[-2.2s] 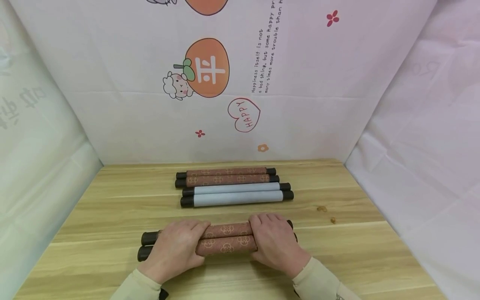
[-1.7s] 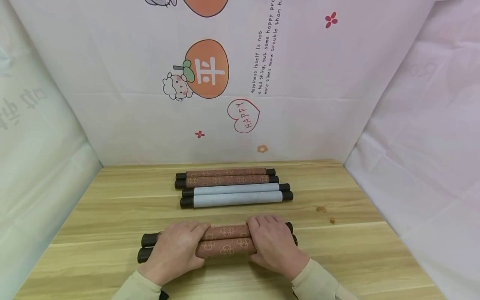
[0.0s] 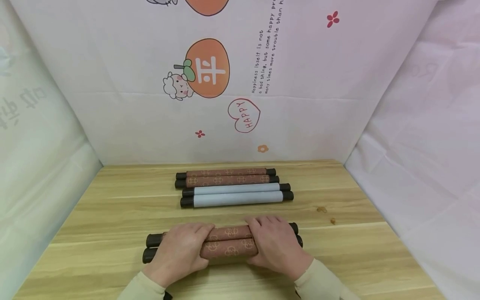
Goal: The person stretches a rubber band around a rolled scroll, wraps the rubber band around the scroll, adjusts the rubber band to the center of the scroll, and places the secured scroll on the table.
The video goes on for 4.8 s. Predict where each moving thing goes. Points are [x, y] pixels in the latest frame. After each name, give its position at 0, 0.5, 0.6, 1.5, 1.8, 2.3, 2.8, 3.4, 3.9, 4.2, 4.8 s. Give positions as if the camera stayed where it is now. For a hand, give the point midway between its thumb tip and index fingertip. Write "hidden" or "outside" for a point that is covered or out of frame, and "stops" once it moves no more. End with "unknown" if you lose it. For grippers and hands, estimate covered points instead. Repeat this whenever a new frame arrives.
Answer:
brown patterned rolled scroll: [223, 242] [222, 240] [224, 240] [226, 239] [226, 240] [226, 241] [230, 243] [235, 246] [235, 244] [230, 238] [233, 238]
right hand: [251, 240] [259, 238] [260, 238] [256, 240] [253, 241] [251, 242] [246, 244] [239, 248] [236, 247] [246, 239] [252, 240]

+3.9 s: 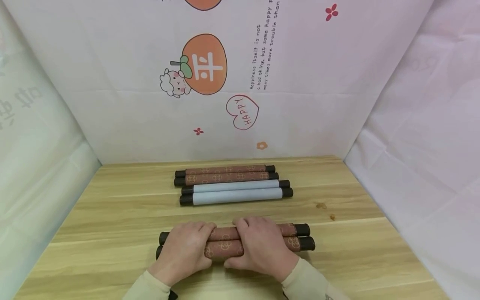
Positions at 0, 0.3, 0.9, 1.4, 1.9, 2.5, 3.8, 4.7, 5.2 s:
right hand: [235, 244] [246, 237] [251, 237] [247, 240] [241, 241] [250, 240] [243, 240] stops

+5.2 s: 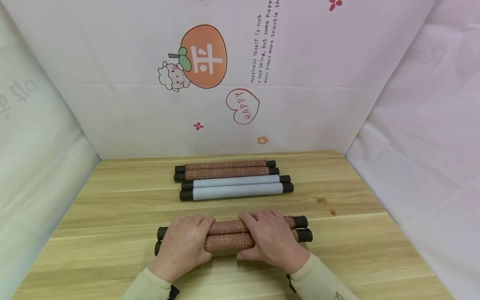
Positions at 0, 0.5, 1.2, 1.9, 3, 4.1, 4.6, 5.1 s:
brown patterned rolled scroll: [233, 235] [233, 235] [233, 234] [230, 234] [180, 212] [99, 200] [86, 203] [86, 207]
yellow rubber band: [242, 232] [243, 233] [243, 232] [240, 231] [190, 205] [105, 187] [93, 192] [93, 196]
left hand: [215, 234] [215, 235] [215, 236] [217, 240] [170, 224] [100, 214] [90, 219] [94, 221]
right hand: [243, 236] [246, 235] [249, 231] [252, 231] [245, 215] [248, 217] [250, 218] [252, 218]

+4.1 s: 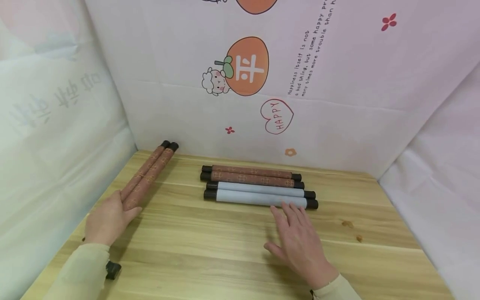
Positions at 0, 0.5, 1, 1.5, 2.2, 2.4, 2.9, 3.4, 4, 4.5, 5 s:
brown patterned rolled scroll: [138, 190] [126, 191] [125, 195] [124, 198] [124, 198] [123, 199] [129, 193] [126, 199] stops
yellow rubber band: [144, 178] [132, 181] [131, 185] stops
left hand: [135, 203] [125, 207] [128, 209] [127, 216] [124, 213] [123, 213] [139, 203] [179, 209] [203, 217] [208, 217] [215, 217]
right hand: [274, 226] [275, 227] [278, 228] [277, 230] [280, 231] [281, 232] [302, 223] [345, 226] [360, 240] [361, 238] unknown

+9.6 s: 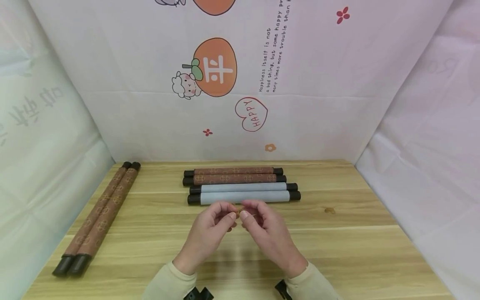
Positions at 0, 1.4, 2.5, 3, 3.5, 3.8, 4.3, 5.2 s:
yellow rubber band: [239, 213] [241, 218] [233, 210] [236, 216] [238, 218] [238, 220] [236, 226] [238, 225]
left hand: [241, 214] [241, 215] [230, 207] [239, 212] stops
right hand: [245, 208] [251, 208] [247, 207] [240, 213] [245, 212] [246, 213] [246, 219] [254, 206]

